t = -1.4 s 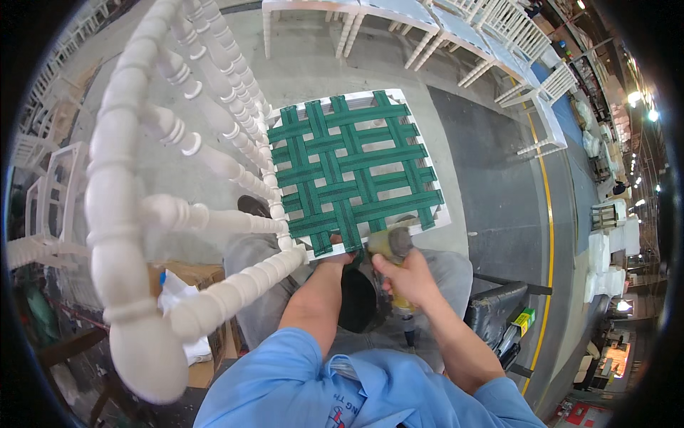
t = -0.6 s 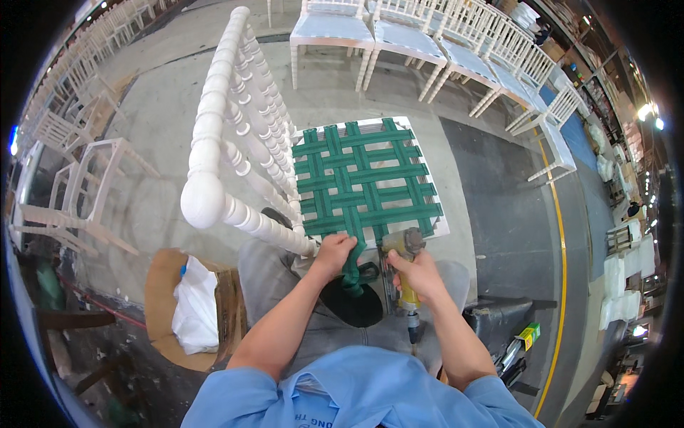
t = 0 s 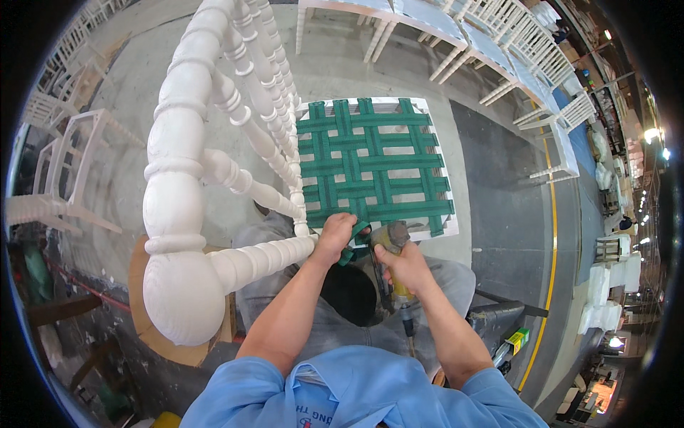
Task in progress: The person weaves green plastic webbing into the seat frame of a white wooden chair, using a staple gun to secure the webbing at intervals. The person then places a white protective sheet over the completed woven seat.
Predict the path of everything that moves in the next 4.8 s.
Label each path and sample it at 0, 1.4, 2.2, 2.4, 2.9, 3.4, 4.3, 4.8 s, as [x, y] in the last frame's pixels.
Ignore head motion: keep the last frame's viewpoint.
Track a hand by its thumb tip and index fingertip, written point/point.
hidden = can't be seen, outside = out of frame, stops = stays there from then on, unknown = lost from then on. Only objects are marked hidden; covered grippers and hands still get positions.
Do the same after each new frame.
yellow pneumatic staple gun: [394, 257] [501, 338] [491, 342] stops
red-handled scissors: hidden [471, 378] [475, 379] [473, 394] [498, 304] [397, 245] [398, 256] [522, 345]
green webbing strap: [354, 242] [344, 260] [350, 266] [341, 267] [349, 253] [351, 248] [357, 253] [358, 264]
left hand: [355, 217]/[364, 223] [348, 236]/[342, 223] [353, 246]/[345, 232] [345, 240]/[340, 236] [346, 219]/[350, 228] [353, 220]/[356, 232] [353, 224]/[357, 233] [372, 247]/[365, 239]
right hand: [375, 246]/[378, 249] [508, 318]/[497, 322] [457, 379]/[470, 377] [463, 391]/[470, 388] [492, 297]/[483, 285] [408, 262]/[400, 240] [393, 259]/[382, 244] [504, 338]/[515, 332]

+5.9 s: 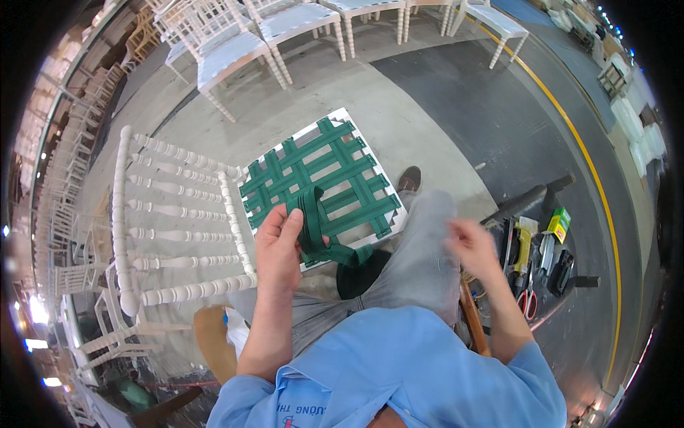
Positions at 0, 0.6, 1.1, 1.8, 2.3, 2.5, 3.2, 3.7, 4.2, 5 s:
green webbing strap: [315, 230] [221, 192] [340, 216] [328, 204] [343, 241] [352, 237] [357, 232] [359, 217] [343, 197] [337, 194]
left hand: [296, 211]/[305, 205] [197, 180]/[191, 182] [347, 239]/[360, 251] [320, 204]/[322, 197] [334, 212]/[338, 214] [346, 214]/[348, 215] [347, 215]/[351, 216] [343, 206]/[346, 201] [320, 179]/[327, 176] [308, 166]/[315, 157]
right hand: [447, 246]/[449, 222] [358, 269]/[362, 253] [354, 265]/[351, 273] [335, 240]/[336, 233] [364, 280]/[367, 271] [378, 241]/[378, 227] [359, 216]/[353, 209] [342, 196]/[345, 198] [326, 162]/[325, 161] [317, 153]/[326, 155]

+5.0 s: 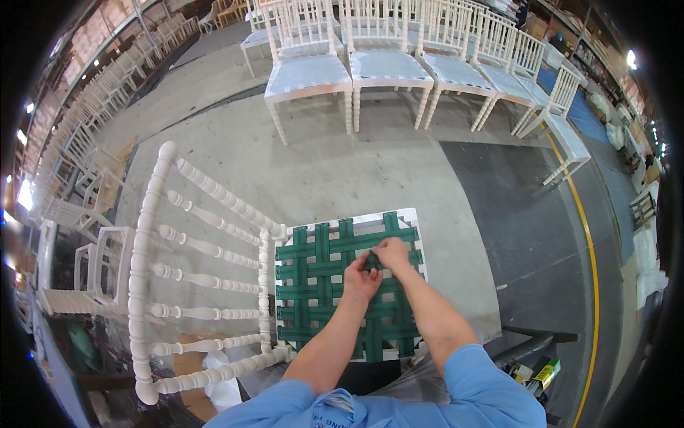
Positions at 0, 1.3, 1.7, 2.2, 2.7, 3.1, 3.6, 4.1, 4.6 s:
yellow pneumatic staple gun: [518, 376] [518, 376] [518, 376] [518, 376] [518, 376] [518, 376] [518, 376] [513, 390] [537, 375]
left hand: [357, 255]/[367, 249] [367, 248]/[368, 237] [370, 240]/[369, 242] [374, 249]/[370, 239] [370, 253]/[367, 240] [371, 241]/[367, 223] unknown
right hand: [371, 245]/[379, 250] [380, 242]/[379, 238] [379, 246]/[380, 238] [383, 244]/[383, 239] [377, 217]/[379, 216] [371, 219]/[373, 217] [507, 308]/[505, 308] [501, 396]/[507, 398] [523, 383]/[540, 367]

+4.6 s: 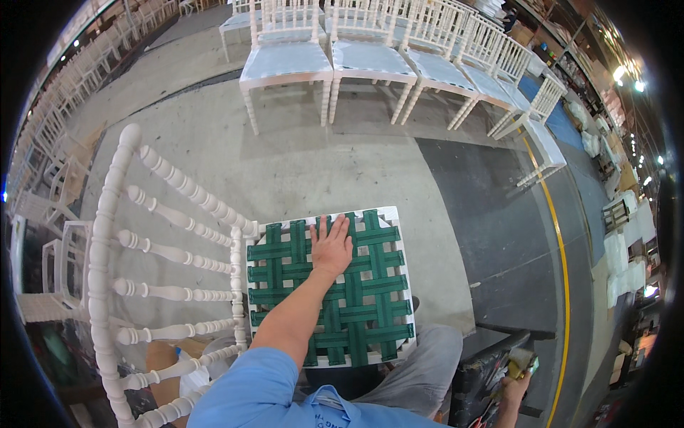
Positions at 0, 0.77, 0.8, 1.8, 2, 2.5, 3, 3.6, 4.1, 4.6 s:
yellow pneumatic staple gun: [517, 369] [365, 231] [364, 231] [356, 231] [358, 230] [382, 232] hidden hidden hidden [491, 393]
green webbing strap: [354, 291] [354, 291] [354, 291] [352, 288] [353, 288] [358, 288] [363, 284] [353, 302] [343, 303] [346, 293]
left hand: [350, 237]/[346, 215] [350, 243]/[346, 221] [351, 243]/[346, 221] [345, 239]/[344, 231] [345, 238]/[344, 232] [351, 235]/[349, 228] [373, 300]/[374, 297] [347, 346]/[345, 344] [346, 347]/[344, 344] [352, 332]/[352, 332]
right hand: [504, 377]/[520, 362] [353, 218]/[357, 221] [352, 219]/[357, 221] [343, 220]/[348, 225] [345, 221]/[352, 224] [367, 218]/[372, 219] [512, 366]/[512, 361] [491, 386]/[507, 377] [504, 366]/[519, 358] [479, 366]/[488, 354]

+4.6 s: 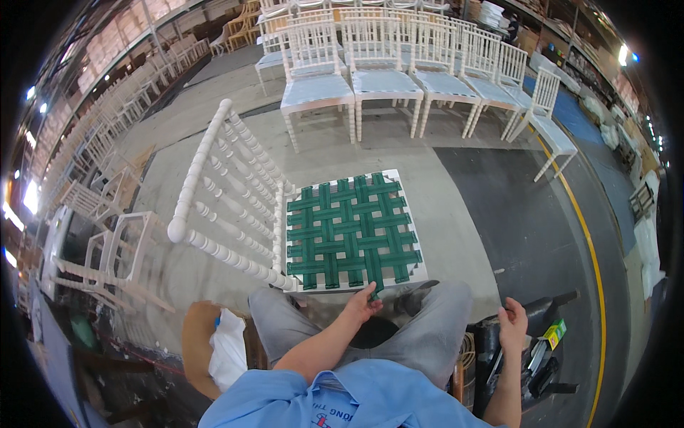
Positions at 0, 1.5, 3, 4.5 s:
green webbing strap: [370, 244] [371, 241] [365, 254] [362, 281]
left hand: [375, 278]/[376, 283] [386, 293]/[390, 266] [378, 308]/[376, 302] [370, 292]/[378, 290]
right hand: [500, 311]/[508, 299] [370, 310]/[376, 308] [390, 265]/[377, 262] [372, 285]/[369, 293]

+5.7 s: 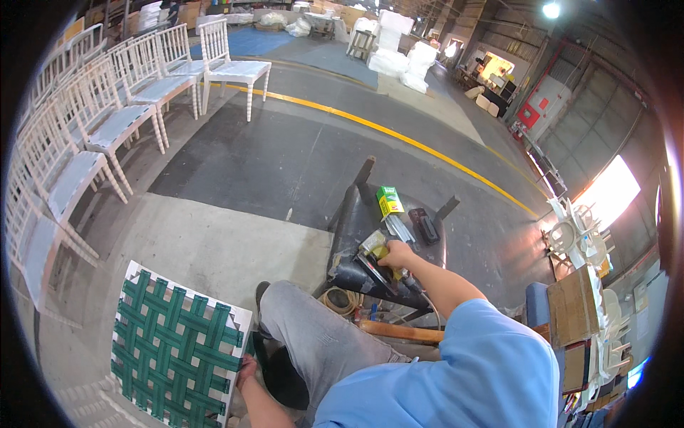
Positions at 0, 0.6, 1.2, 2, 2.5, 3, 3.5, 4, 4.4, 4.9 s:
yellow pneumatic staple gun: [381, 257] [317, 303] [250, 350] [251, 357] [268, 337] [252, 347] [251, 350] [247, 358] [322, 255] [363, 252]
green webbing strap: [205, 349] [202, 341] [203, 332] [203, 329] [218, 340] [211, 362] [215, 357] [214, 359] [224, 364] [240, 370]
left hand: [225, 357]/[227, 349] [222, 358]/[221, 348] [214, 356]/[218, 341] [217, 349]/[222, 337] [255, 361]/[251, 358] [204, 359]/[214, 355] [204, 350]/[215, 349] [203, 352]/[215, 348] [227, 367]/[225, 360] [239, 375]/[224, 371]
right hand: [378, 265]/[386, 252] [297, 312]/[295, 297] [235, 362]/[245, 354] [237, 369]/[245, 361] [246, 342]/[251, 338] [233, 358]/[240, 350] [232, 361]/[241, 353] [234, 368]/[239, 363] [298, 254]/[307, 251] [348, 239]/[351, 248]

